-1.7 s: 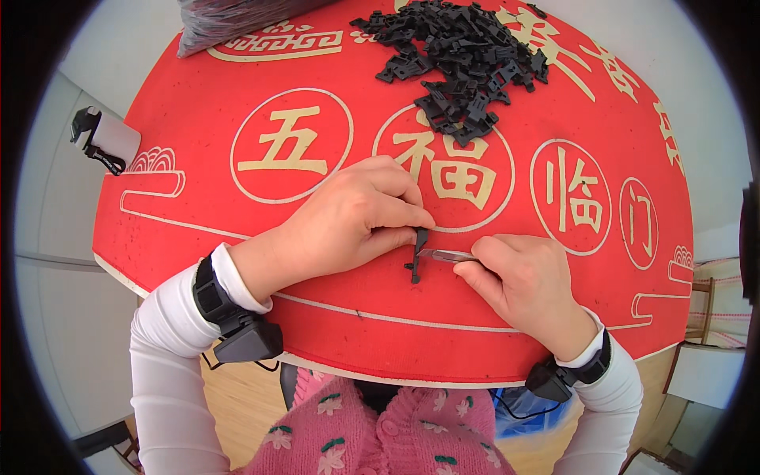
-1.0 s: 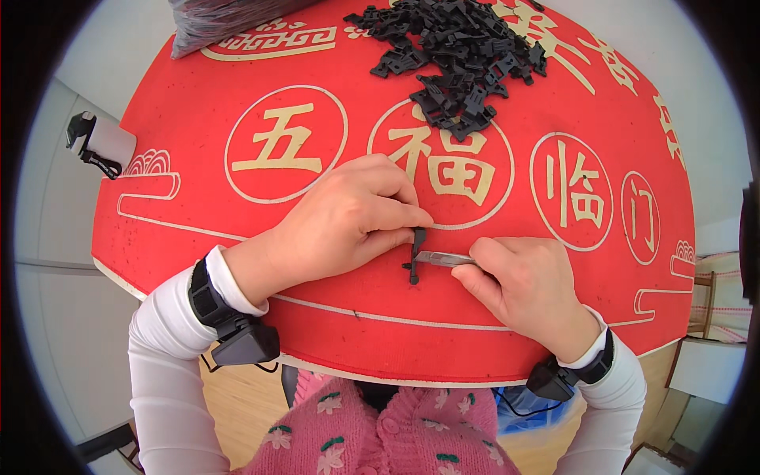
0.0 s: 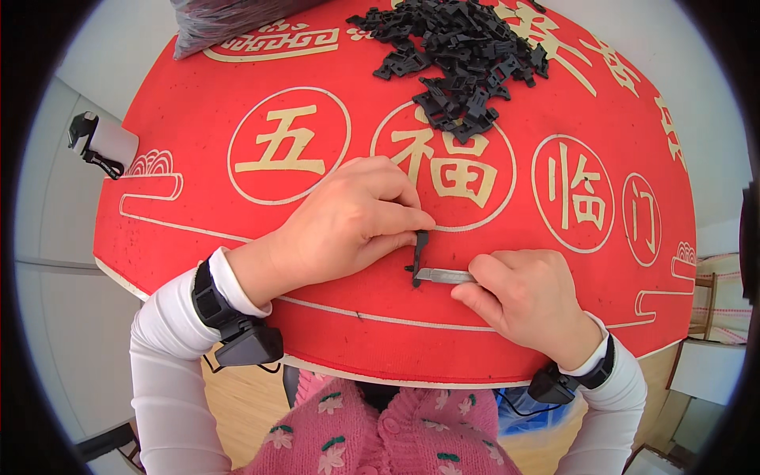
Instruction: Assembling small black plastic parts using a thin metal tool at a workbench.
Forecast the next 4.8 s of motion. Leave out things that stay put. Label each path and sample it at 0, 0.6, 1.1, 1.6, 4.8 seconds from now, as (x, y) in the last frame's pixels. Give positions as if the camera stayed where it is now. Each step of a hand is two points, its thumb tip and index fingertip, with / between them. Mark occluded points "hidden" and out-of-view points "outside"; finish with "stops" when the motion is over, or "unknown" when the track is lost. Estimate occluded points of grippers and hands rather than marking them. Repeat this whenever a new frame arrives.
small black plastic part: (422, 257) (426, 256) (408, 266) (416, 262) hidden
thin metal utility knife: (457, 278) (467, 271) (496, 222) (499, 230) (461, 260)
right hand: (457, 292)/(491, 286) (460, 283)/(492, 279) (506, 233)/(499, 250) (496, 245)/(500, 239) (472, 270)/(462, 243)

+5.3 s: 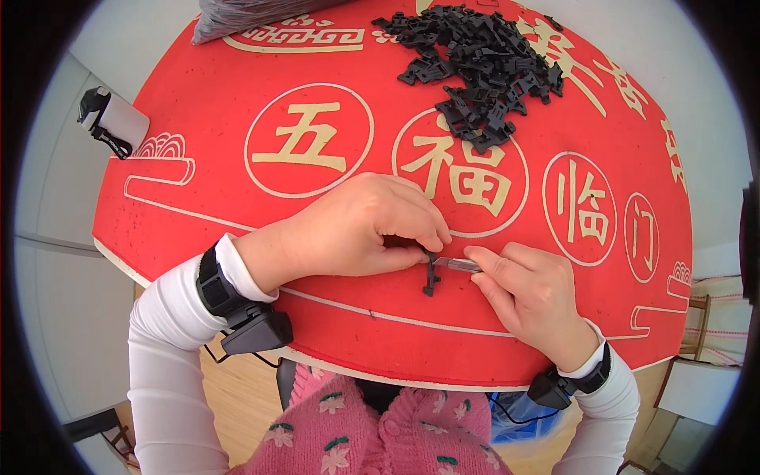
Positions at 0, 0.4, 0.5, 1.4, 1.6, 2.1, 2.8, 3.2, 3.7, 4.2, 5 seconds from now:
small black plastic part: (431, 270) (430, 271) (430, 271) (430, 270) (430, 269) (430, 271) (450, 281) (441, 232) stops
thin metal utility knife: (470, 266) (467, 271) (467, 271) (462, 286) (462, 288) (475, 282) (477, 265) (572, 163) (684, 96) (702, 128) (701, 163)
left hand: (416, 259)/(431, 251) (414, 261)/(429, 253) (414, 261)/(429, 253) (414, 261)/(429, 253) (413, 262)/(428, 251) (416, 262)/(429, 250) (436, 303)/(444, 285) (420, 232)/(431, 209) (575, 434)/(585, 407) outside/(582, 454) outside/(576, 462)
right hand: (478, 276)/(472, 249) (479, 281)/(470, 254) (477, 282)/(469, 254) (477, 295)/(467, 269) (474, 300)/(465, 270) (475, 293)/(470, 267) (468, 276)/(472, 261) (548, 165)/(547, 176) (668, 79)/(665, 82) (689, 109)/(686, 115) (690, 144)/(687, 153)

